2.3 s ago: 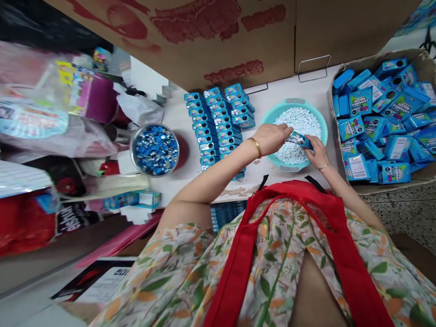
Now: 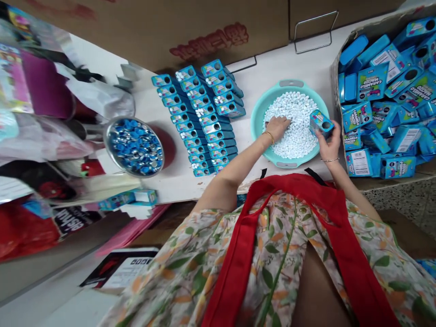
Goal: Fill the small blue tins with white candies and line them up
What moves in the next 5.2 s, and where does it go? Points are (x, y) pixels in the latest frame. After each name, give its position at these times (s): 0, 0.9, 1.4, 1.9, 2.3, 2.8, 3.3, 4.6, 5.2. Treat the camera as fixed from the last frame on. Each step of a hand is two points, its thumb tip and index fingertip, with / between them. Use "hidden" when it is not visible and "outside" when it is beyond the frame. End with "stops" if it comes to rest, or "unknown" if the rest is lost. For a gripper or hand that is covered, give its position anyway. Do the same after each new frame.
small metal scoop: (289, 122) (292, 130) (294, 129) (297, 136) (288, 134) (294, 132) (295, 135) hidden (228, 109)
small blue tin: (322, 123) (304, 130) (303, 132) (318, 122) (306, 128) (300, 132) (318, 122) (310, 162) (236, 119)
left hand: (282, 126)/(287, 124) (283, 132)/(286, 129) (281, 126)/(283, 129) (294, 141)/(298, 135) (277, 137)/(282, 133) (285, 132)/(287, 135) (293, 139)/(297, 135) unknown
right hand: (316, 133)/(326, 119) (305, 138)/(304, 125) (304, 139)/(304, 126) (315, 131)/(323, 117) (307, 136)/(308, 124) (301, 140)/(299, 128) (315, 131)/(322, 117) (297, 163)/(305, 146) (361, 153)/(379, 144)

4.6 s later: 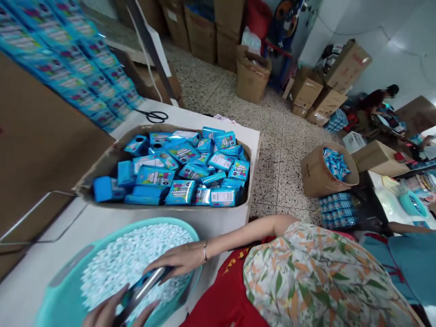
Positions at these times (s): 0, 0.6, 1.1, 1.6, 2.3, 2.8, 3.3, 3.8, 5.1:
small metal scoop: hidden outside outside (172, 284) (157, 271) (163, 250) (121, 299) (124, 293) (135, 286)
small blue tin: (144, 286) outside outside outside stops
small blue tin: (222, 197) (222, 197) (193, 186) (173, 232) (204, 247) (203, 250) (160, 245) (139, 267) (155, 247)
right hand: (143, 304)/(131, 283) (215, 188)/(216, 172) (200, 187)/(202, 166) (178, 219)/(186, 214) (214, 246)/(204, 245) (198, 240)/(199, 251) (163, 231)/(172, 229) (142, 249)/(165, 239) (167, 226)/(176, 223)

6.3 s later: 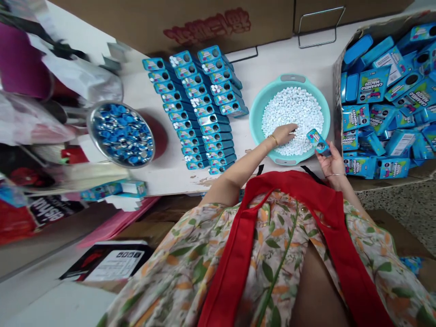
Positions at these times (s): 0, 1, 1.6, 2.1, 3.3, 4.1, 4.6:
small metal scoop: (294, 133) (299, 136) (293, 134) (294, 139) (290, 134) (291, 137) (248, 117)
small blue tin: (318, 142) (304, 140) (322, 136) (306, 137) (316, 137) (298, 141) (255, 122)
small blue tin: (376, 143) (376, 143) (376, 143) (376, 143) (376, 143) (376, 143) (376, 133)
left hand: (293, 135)/(298, 130) (289, 135)/(290, 138) (290, 139)/(295, 135) (282, 140)/(286, 136) (279, 137)/(282, 132) (280, 145)/(287, 135) (245, 133)/(241, 123)
right hand: (329, 140)/(327, 142) (313, 135)/(314, 136) (332, 135)/(331, 138) (318, 136)/(318, 136) (327, 136)/(325, 138) (306, 135)/(306, 138) (357, 124)/(371, 119)

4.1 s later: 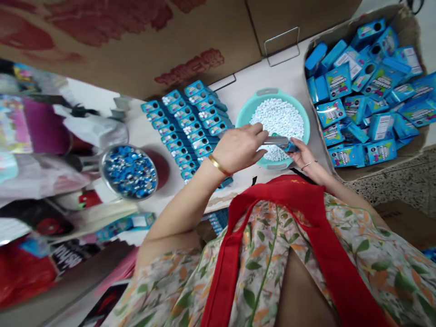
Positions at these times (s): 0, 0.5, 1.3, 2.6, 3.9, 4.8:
small metal scoop: (275, 141) (234, 131) (264, 120) (280, 139) (276, 136) (268, 123)
small blue tin: (285, 144) (242, 135) (223, 135) stops
small blue tin: (356, 133) (356, 123) (356, 110) (288, 140) (300, 125) (296, 128)
left hand: (266, 150)/(271, 139) (235, 146)/(229, 138) (258, 129)/(261, 124) (268, 142)/(273, 138) (265, 142)/(269, 136) (260, 127)/(266, 127)
right hand: (291, 137)/(293, 139) (339, 117)/(352, 109) (340, 118)/(361, 102) (294, 146)/(287, 133) (300, 135)/(303, 121) (298, 137)/(300, 126)

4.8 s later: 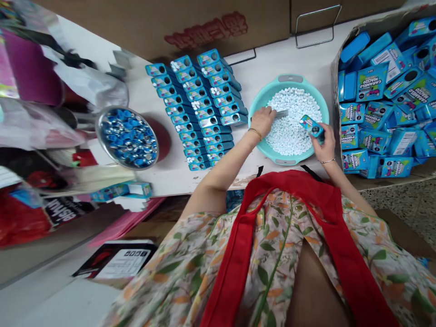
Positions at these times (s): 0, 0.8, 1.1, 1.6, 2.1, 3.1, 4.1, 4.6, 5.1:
small metal scoop: (281, 114) (291, 131) (298, 132) (279, 123) (294, 139) (288, 131) (285, 133) (248, 126) (235, 120)
small blue tin: (312, 126) (305, 130) (304, 134) (309, 126) (317, 121) (311, 123) (300, 138) (254, 138) (237, 128)
left hand: (273, 117)/(278, 118) (278, 135)/(285, 131) (287, 135)/(298, 122) (269, 125)/(275, 124) (287, 143)/(292, 138) (282, 137)/(286, 135) (274, 144)/(275, 135) (250, 142)/(244, 134) (236, 133)/(231, 127)
right hand: (311, 136)/(315, 124) (307, 138)/(306, 126) (303, 140)/(301, 126) (309, 135)/(311, 123) (313, 130)/(320, 118) (309, 132)/(313, 120) (294, 142)/(292, 132) (363, 105)/(385, 98) (368, 119)/(392, 104)

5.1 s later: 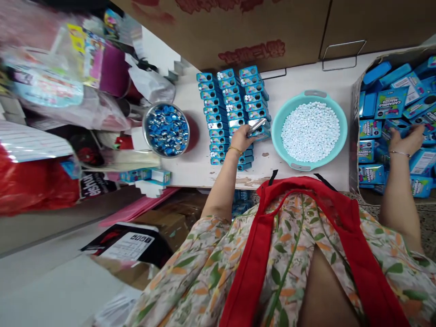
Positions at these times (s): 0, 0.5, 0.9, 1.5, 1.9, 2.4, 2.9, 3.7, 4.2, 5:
small metal scoop: (258, 126) (299, 124) (302, 130) (307, 142) (314, 139) hidden hidden (316, 135) (324, 134) (307, 135)
small blue tin: (399, 132) (337, 156) (363, 147) (377, 143) (336, 139) (333, 145) (360, 128) (338, 134) (334, 136) (347, 124)
cardboard box of blue tins: (402, 125) (402, 125) (412, 121) outside stops
left hand: (256, 138)/(253, 132) (289, 131)/(293, 125) (301, 140)/(307, 137) (302, 147)/(303, 141) (303, 144)/(310, 139) (315, 142)/(311, 142) (299, 151)/(301, 149) (308, 140)/(311, 138) (318, 138)/(315, 142) (306, 137)/(306, 136)
right hand: (384, 138)/(408, 127) (345, 149)/(345, 145) (368, 144)/(371, 141) (355, 149)/(361, 139) (327, 146)/(331, 135) (322, 149)/(322, 139) (349, 140)/(354, 128) (331, 144)/(330, 132) (327, 144)/(325, 134) (343, 139)/(346, 125)

